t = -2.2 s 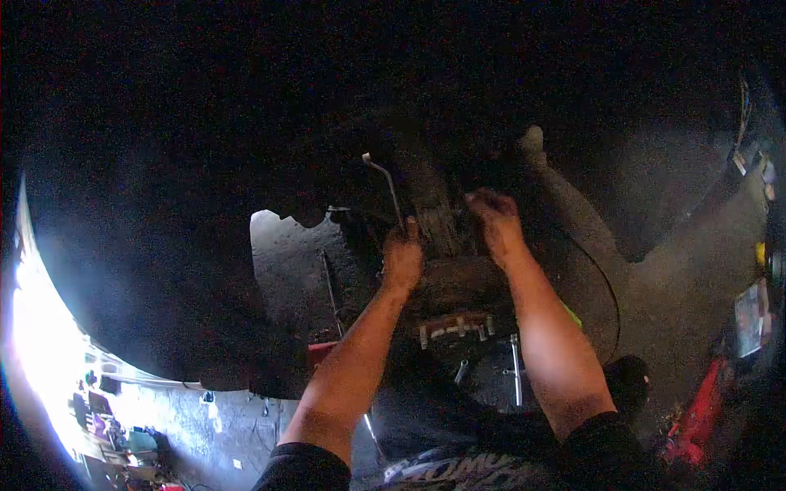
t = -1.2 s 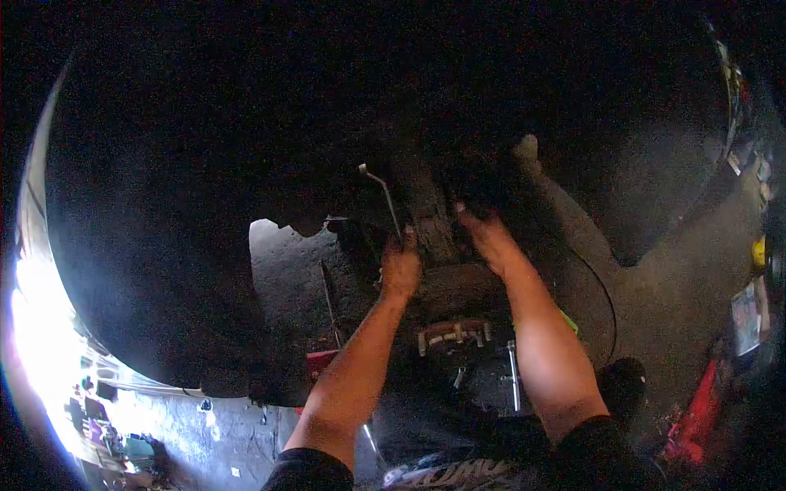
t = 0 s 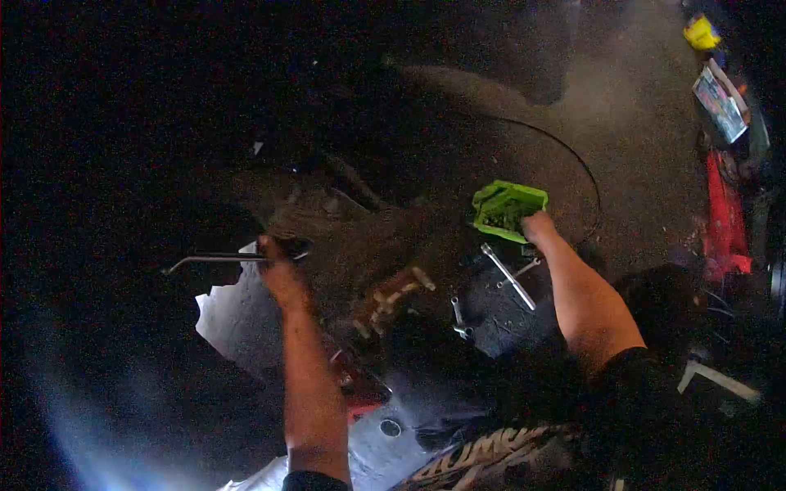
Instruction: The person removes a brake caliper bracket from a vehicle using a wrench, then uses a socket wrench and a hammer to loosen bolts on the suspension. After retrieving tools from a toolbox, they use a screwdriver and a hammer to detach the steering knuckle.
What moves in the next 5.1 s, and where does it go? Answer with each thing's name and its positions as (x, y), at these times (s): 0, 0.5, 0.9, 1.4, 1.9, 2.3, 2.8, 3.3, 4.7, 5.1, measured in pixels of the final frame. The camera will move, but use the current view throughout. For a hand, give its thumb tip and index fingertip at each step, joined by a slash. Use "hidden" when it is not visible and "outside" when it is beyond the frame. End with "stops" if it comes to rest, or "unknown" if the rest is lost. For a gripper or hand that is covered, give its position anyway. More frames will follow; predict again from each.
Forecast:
long offset ring wrench: (236, 257) (231, 287) (241, 285) (246, 282) (253, 280) (258, 271) (257, 260) (251, 264) (262, 254) (255, 265)
chrome ratchet with socket: (508, 276) (502, 262) (505, 269) (494, 196) (421, 209) (392, 235) (405, 221) (337, 180) (264, 176) (248, 180)
left hand: (269, 236)/(279, 229) (250, 245)/(268, 242) (278, 243)/(281, 257) (291, 258)/(284, 257) (298, 263)/(296, 256) (299, 258)/(299, 248) (300, 253)/(297, 248) (285, 251)/(283, 251) (299, 252)/(301, 254) (295, 258)/(287, 246)
right hand: (522, 222)/(525, 224) (504, 267)/(508, 257) (498, 265)/(501, 255) (461, 180)/(469, 156) (343, 165)/(355, 150) (325, 180)/(346, 187) (380, 199)/(357, 179) (351, 205)/(330, 160) (273, 193)/(276, 152) (236, 192)/(252, 165)

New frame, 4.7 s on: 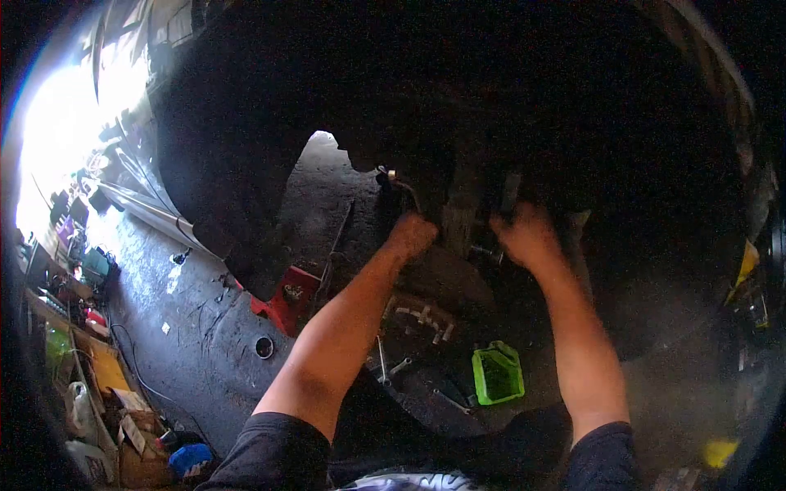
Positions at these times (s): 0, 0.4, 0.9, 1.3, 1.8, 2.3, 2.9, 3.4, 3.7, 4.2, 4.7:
long offset ring wrench: (414, 201) (405, 199) (398, 225) (399, 223) (398, 223) (396, 223) (400, 223) (408, 214) (408, 215) (411, 215) (402, 218)
chrome ratchet with socket: (507, 215) (494, 199) (496, 201) (477, 238) (491, 201) (505, 205) (414, 290) (473, 238) (435, 275) (463, 263) (497, 210)
right hand: (495, 221)/(516, 209) (487, 193)/(502, 194) (495, 177)/(506, 186) (476, 228)/(495, 228) (489, 189)/(499, 191) (506, 178)/(513, 186) (463, 264)/(469, 254) (490, 228)/(500, 212) (478, 241)/(485, 217) (494, 238)/(500, 227) (511, 193)/(516, 188)

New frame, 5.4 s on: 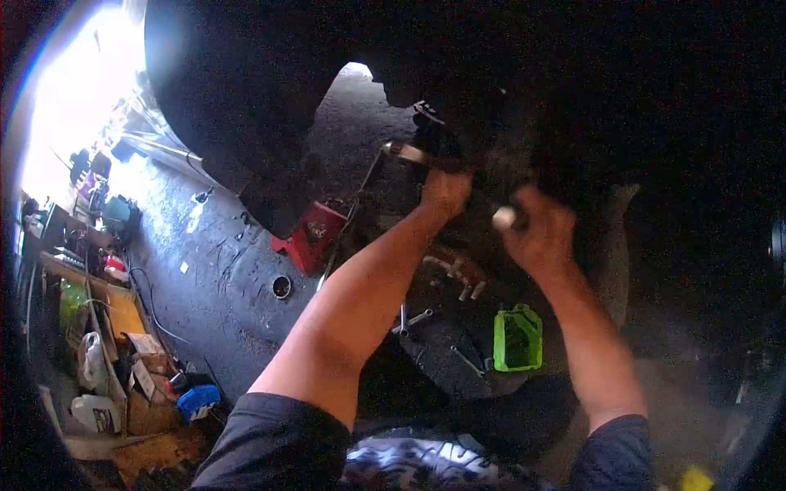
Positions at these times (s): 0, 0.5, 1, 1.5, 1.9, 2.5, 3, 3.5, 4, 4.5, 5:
long offset ring wrench: (430, 160) (430, 158) (432, 157) (431, 156) (423, 150) (422, 142) (417, 154) stops
chrome ratchet with socket: (511, 217) (553, 175) (577, 170) (572, 165) (534, 215) (494, 330) (448, 352) stops
left hand: (467, 177)/(465, 163) (466, 176)/(466, 169) (463, 178)/(464, 168) (465, 175)/(469, 162) (462, 175)/(460, 176) (459, 178)/(463, 170) (458, 176)/(461, 165) (465, 175)/(467, 166) (456, 181)/(460, 170) (468, 173)/(469, 160) (456, 188)/(456, 178)
right hand: (508, 207)/(514, 189) (538, 172)/(550, 172) (564, 153)/(570, 140) (540, 156)/(550, 138) (531, 197)/(542, 170) (494, 305)/(505, 311) (547, 223)/(558, 214) (517, 196)/(531, 187) (522, 194)/(529, 198) (520, 197)/(526, 190) (524, 197)/(518, 195)

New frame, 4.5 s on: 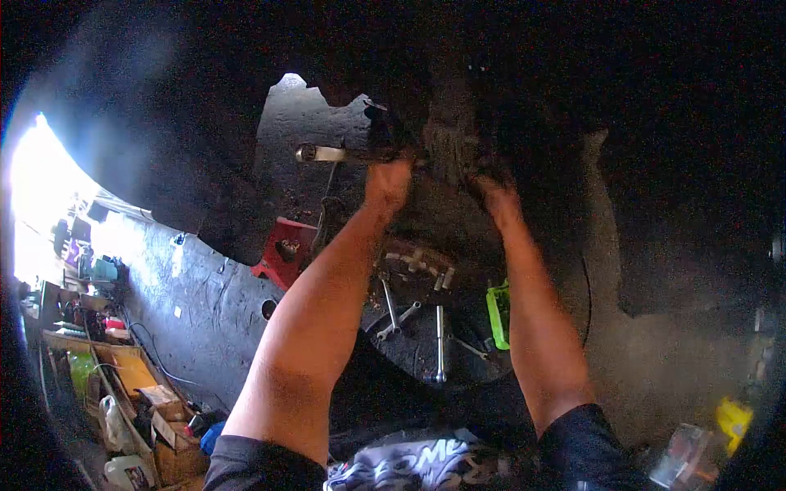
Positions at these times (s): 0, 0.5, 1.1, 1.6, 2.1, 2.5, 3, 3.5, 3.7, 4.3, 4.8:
long offset ring wrench: (359, 156) (359, 154) (359, 152) (355, 152) (346, 148) (340, 141) (332, 143) (343, 154) stops
chrome ratchet with socket: (441, 342) (441, 342) (441, 342) (441, 342) (441, 342) (441, 342) (447, 339) (483, 293) (476, 290) (595, 223) (567, 171)
small steel nut: (474, 178) (475, 175) (473, 180) (486, 179) (507, 304) (472, 317) (488, 336) hidden hidden hidden hidden
left hand: (409, 157)/(409, 143) (403, 175)/(401, 165) (406, 165)/(405, 158) (398, 167)/(401, 156) (400, 167)/(406, 153) (401, 168)/(407, 154) (392, 159)/(401, 139) (395, 173)/(399, 157) (407, 162)/(405, 142) (398, 158)/(400, 153) (400, 151)/(397, 153)
right hand: (472, 169)/(479, 160) (477, 167)/(473, 167) (473, 180)/(467, 170) (488, 174)/(489, 168) (505, 304)/(509, 302) (472, 323)/(474, 317) (445, 367)/(453, 364) (468, 291)/(485, 281) (461, 290)/(472, 287) (666, 262)/(650, 253) (651, 215)/(633, 198)

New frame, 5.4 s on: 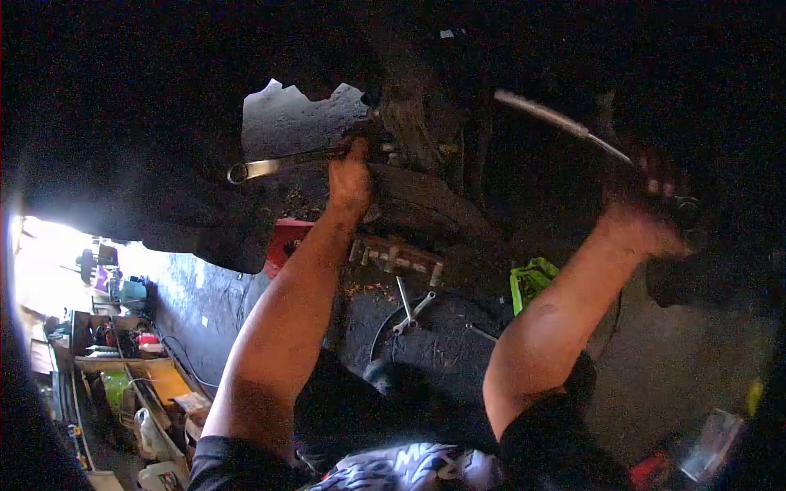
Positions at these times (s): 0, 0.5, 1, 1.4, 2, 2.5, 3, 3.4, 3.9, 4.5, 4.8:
long offset ring wrench: (301, 158) (297, 156) (294, 154) (291, 162) (291, 165) (261, 171) (402, 327) (440, 347) stops
chrome ratchet with socket: (599, 142) (604, 187) (545, 173) (539, 165) (592, 206) (487, 322) (468, 363) stops
left hand: (363, 142)/(366, 140) (365, 159)/(362, 146) (365, 158)/(355, 139) (362, 142)/(354, 142) (356, 137)/(361, 135) (313, 139)/(310, 135) (400, 346)/(396, 344) (379, 280)/(375, 287) (370, 107)/(363, 117) (381, 133)/(374, 123) (396, 124)/(383, 118)
right hand: (692, 215)/(670, 196) (691, 237)/(673, 209) (644, 203)/(623, 191) (643, 195)/(620, 168) (676, 227)/(661, 205) (503, 275)/(515, 283) (491, 318)/(496, 299) (495, 316)/(495, 297) (494, 310)/(501, 294) (547, 221)/(539, 217) outside

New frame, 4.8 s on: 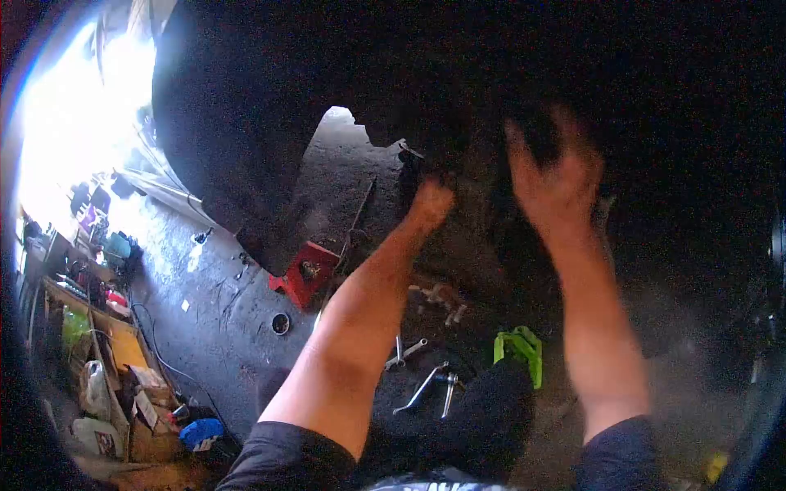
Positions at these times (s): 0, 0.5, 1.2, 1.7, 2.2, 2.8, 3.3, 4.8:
left hand: (454, 193)/(443, 185) (456, 189)/(453, 184) (466, 193)/(465, 187) (456, 196)/(466, 183) (470, 164)/(479, 159) (483, 185)/(487, 184) (451, 186)/(450, 174) (454, 172)/(458, 174)
right hand: (513, 131)/(545, 100) (399, 58)/(447, 34) (426, 82)/(478, 66) (400, 78)/(455, 64) (404, 70)/(457, 54) (454, 75)/(508, 63) (407, 72)/(460, 59) (382, 70)/(446, 53)

